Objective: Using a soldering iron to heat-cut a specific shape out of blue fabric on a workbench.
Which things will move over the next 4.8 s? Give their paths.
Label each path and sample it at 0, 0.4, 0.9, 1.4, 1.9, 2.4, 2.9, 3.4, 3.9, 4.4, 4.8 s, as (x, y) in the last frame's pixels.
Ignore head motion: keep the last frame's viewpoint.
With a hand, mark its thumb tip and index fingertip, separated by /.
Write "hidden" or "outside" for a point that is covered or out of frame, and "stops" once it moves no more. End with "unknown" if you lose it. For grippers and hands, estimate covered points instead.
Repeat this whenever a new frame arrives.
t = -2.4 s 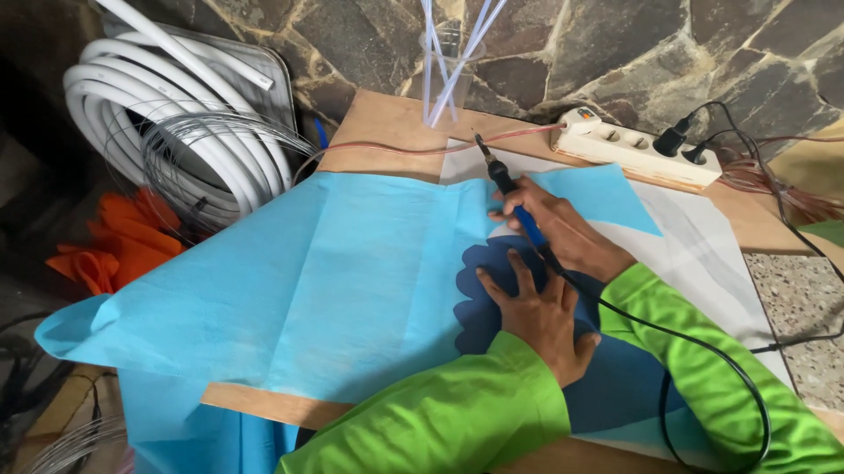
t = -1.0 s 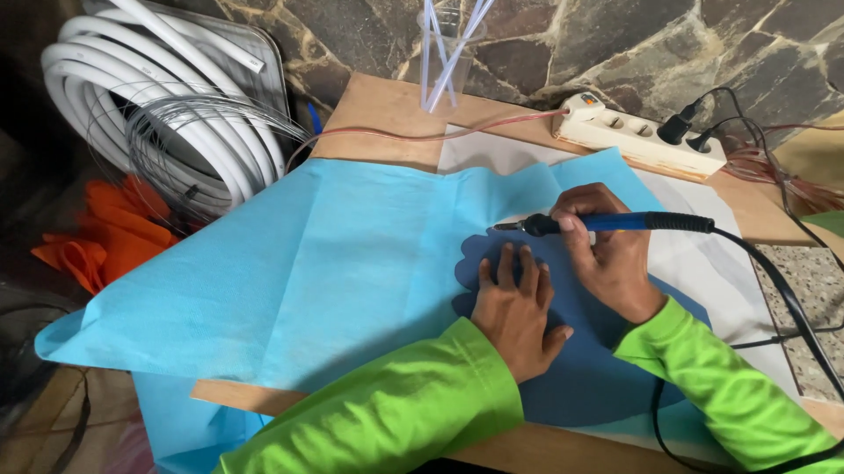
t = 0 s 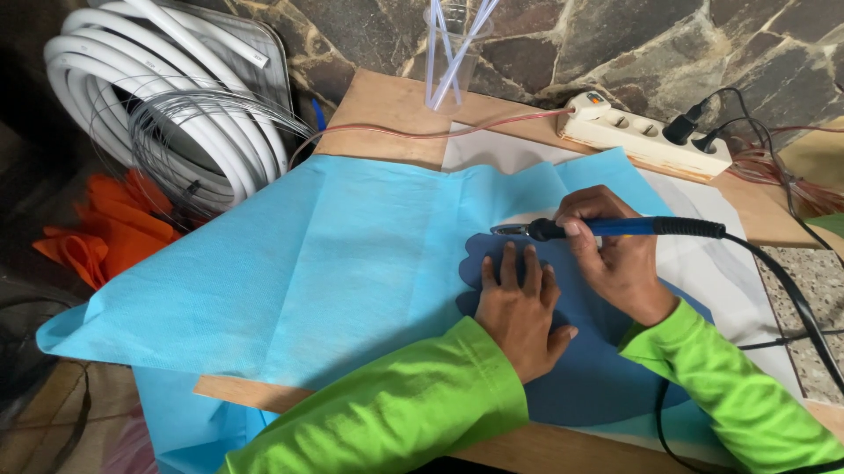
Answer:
blue and black soldering iron: (608, 226) (609, 227) (606, 229) (608, 228) (601, 229) (597, 228) (590, 230) (589, 227) (595, 227) (587, 235) (588, 238)
right hand: (571, 212)/(564, 221) (571, 213)/(565, 221) (566, 213)/(561, 221) (567, 215)/(561, 224) (560, 216)/(552, 226) (555, 215)/(548, 226) (549, 221)/(543, 230) (549, 216)/(544, 228) (557, 217)/(551, 226) (545, 224)/(541, 232) (543, 228)/(539, 236)

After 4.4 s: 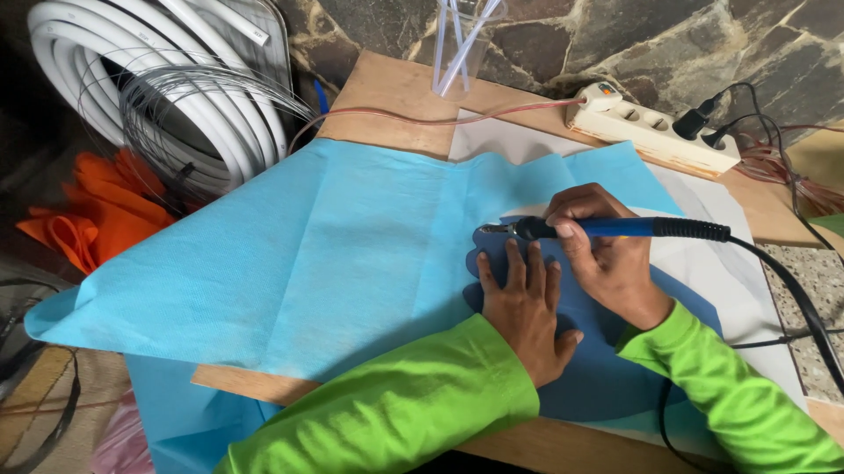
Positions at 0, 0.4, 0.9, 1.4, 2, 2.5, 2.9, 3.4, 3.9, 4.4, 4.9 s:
blue and black soldering iron: (605, 228) (606, 231) (606, 234) (608, 234) (607, 236) (602, 232) (603, 234) (608, 233) (633, 217) (611, 242) (608, 246)
left hand: (576, 334)/(553, 265) (577, 336)/(552, 266) (578, 336)/(551, 266) (578, 335)/(551, 265) (577, 335)/(551, 265) (578, 335)/(553, 266) (577, 335)/(552, 266) (578, 337)/(549, 273) (574, 336)/(548, 281) (570, 348)/(548, 292) (570, 348)/(548, 291)
right hand: (561, 216)/(556, 223) (560, 220)/(555, 227) (559, 221)/(552, 232) (563, 220)/(554, 235) (561, 222)/(553, 235) (558, 219)/(549, 228) (559, 220)/(552, 229) (561, 220)/(553, 234) (593, 212)/(579, 217) (571, 237)/(562, 236) (566, 241)/(557, 240)

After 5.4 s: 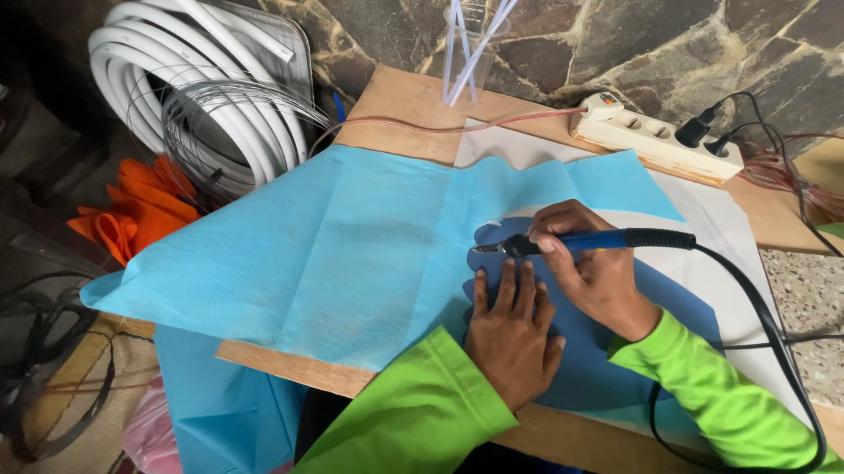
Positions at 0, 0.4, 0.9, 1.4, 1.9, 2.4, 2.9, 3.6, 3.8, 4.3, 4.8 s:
blue and black soldering iron: (585, 241) (584, 246) (586, 249) (591, 250) (590, 251) (613, 234) (589, 242) (584, 251) (587, 252) (596, 256) (600, 258)
left hand: (564, 341)/(542, 285) (563, 340)/(542, 283) (567, 343)/(541, 280) (565, 344)/(544, 298) (566, 343)/(544, 293) (564, 342)/(546, 297) (565, 344)/(545, 296) (558, 336)/(544, 295) (549, 338)/(544, 312) (555, 365)/(539, 307) (555, 361)/(539, 307)
right hand: (546, 237)/(539, 237) (543, 244)/(538, 243) (545, 248)/(537, 248) (548, 250)/(540, 252) (547, 250)/(539, 252) (572, 225)/(562, 227) (549, 234)/(544, 237) (543, 245)/(538, 247) (544, 249)/(537, 250) (551, 257)/(543, 257) (553, 261)/(545, 259)

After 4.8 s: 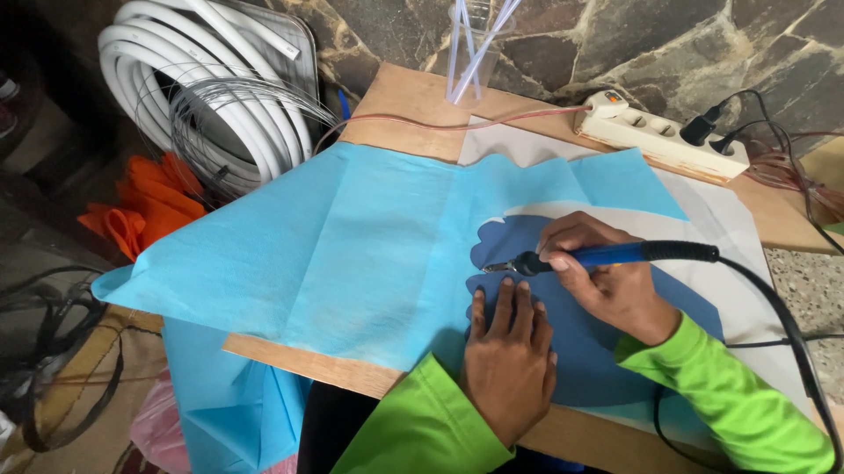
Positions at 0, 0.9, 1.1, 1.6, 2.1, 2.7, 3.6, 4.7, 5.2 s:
blue and black soldering iron: (601, 255) (591, 264) (602, 258) (592, 260) (616, 240) (638, 262) (595, 230) (610, 246) (595, 252)
left hand: (556, 357)/(541, 304) (557, 358)/(540, 305) (556, 358)/(540, 304) (556, 357)/(538, 304) (558, 360)/(539, 319) stops
right hand: (554, 258)/(547, 256) (548, 264)/(540, 260) (554, 258)/(547, 258) (548, 260)/(541, 260) (574, 241)/(558, 245) (589, 261)/(583, 255) (554, 239)/(551, 269) (563, 249)/(561, 259) (545, 257)/(544, 261)

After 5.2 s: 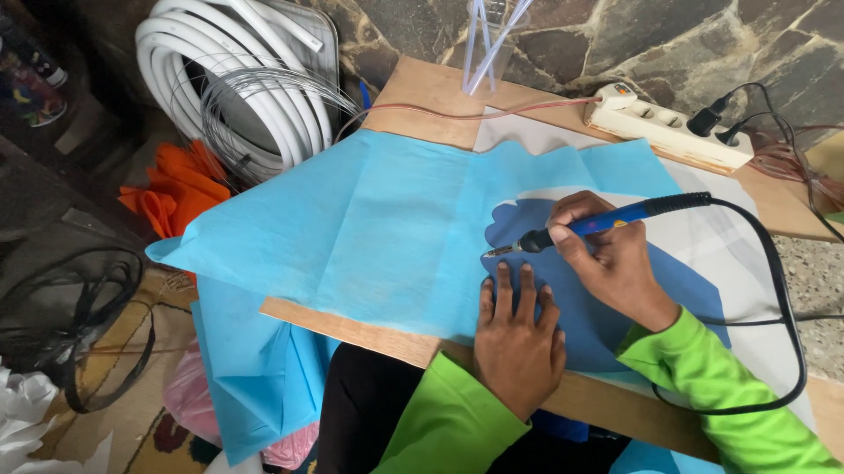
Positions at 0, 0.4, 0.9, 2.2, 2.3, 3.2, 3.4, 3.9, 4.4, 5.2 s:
blue and black soldering iron: (601, 221) (610, 216) (621, 218) (620, 223) (619, 225) (599, 248) (602, 250) (603, 282) (596, 294) (590, 301)
left hand: (563, 333)/(548, 290) (564, 333)/(548, 290) (563, 334)/(549, 291) (564, 334)/(545, 290) (565, 333)/(543, 287) (555, 340)/(538, 296) (559, 342)/(538, 295) (550, 349)/(534, 302) (551, 352)/(537, 317) (535, 343)/(528, 319)
right hand: (556, 226)/(554, 231) (564, 220)/(566, 231) (574, 218)/(574, 217) (574, 223)/(571, 226) (572, 226)/(568, 228) (551, 252)/(550, 249) (552, 254)/(553, 251) (554, 280)/(557, 275) (548, 288)/(549, 280) (541, 299)/(542, 291)

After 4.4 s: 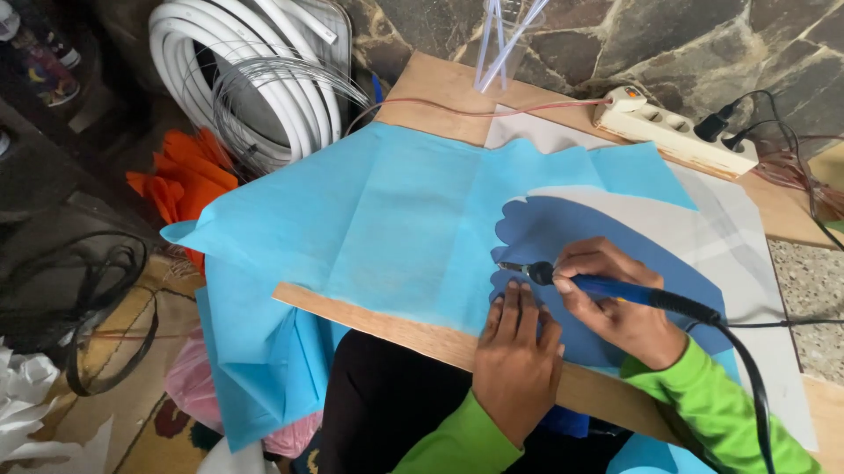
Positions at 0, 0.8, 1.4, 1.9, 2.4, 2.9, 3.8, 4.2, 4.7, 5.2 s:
blue and black soldering iron: (608, 288) (602, 294) (592, 309) (602, 315) (595, 297) (604, 286) (601, 310) (595, 320) (712, 336) (818, 470)
left hand: (559, 345)/(546, 311) (543, 337)/(536, 313) (542, 348)/(535, 309) (542, 352)/(534, 311) (542, 352)/(533, 311) (544, 354)/(533, 311) (538, 352)/(534, 324) (532, 357)/(533, 320) (543, 344)/(536, 325) (520, 321)/(518, 301)
right hand: (560, 281)/(561, 273) (555, 291)/(555, 283) (542, 302)/(546, 299) (551, 312)/(554, 302) (547, 293)/(547, 286) (558, 280)/(557, 282) (547, 308)/(549, 302) (540, 315)/(544, 309) (655, 307)/(652, 306) (770, 441)/(772, 430)

